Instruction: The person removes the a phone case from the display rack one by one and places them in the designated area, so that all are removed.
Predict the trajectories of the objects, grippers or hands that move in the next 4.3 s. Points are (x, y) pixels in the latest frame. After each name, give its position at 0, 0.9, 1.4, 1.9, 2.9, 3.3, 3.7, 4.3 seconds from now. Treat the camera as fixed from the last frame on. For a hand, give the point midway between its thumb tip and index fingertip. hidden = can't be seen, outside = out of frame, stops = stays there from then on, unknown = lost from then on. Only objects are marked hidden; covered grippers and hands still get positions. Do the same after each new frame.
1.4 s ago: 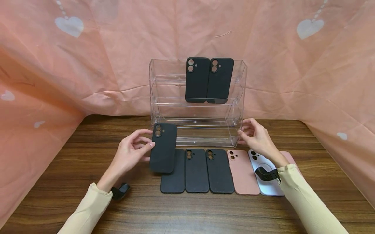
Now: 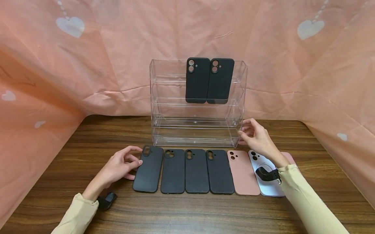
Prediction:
left hand: (146, 156) (149, 161) (148, 158) (157, 133) (180, 100) (185, 89) (188, 82) (188, 80)

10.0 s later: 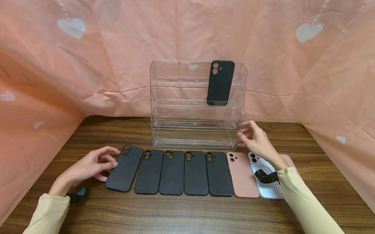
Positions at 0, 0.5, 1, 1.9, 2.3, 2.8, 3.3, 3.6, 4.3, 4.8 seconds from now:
left hand: (123, 159) (124, 161) (125, 164) (142, 130) (157, 117) (177, 106) (194, 93) (203, 88) (212, 81) (214, 81)

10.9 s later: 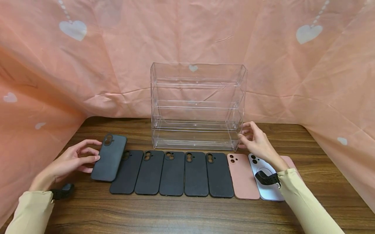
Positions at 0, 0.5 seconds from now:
black phone case: (109, 158) (103, 167)
left hand: (103, 150) (98, 159)

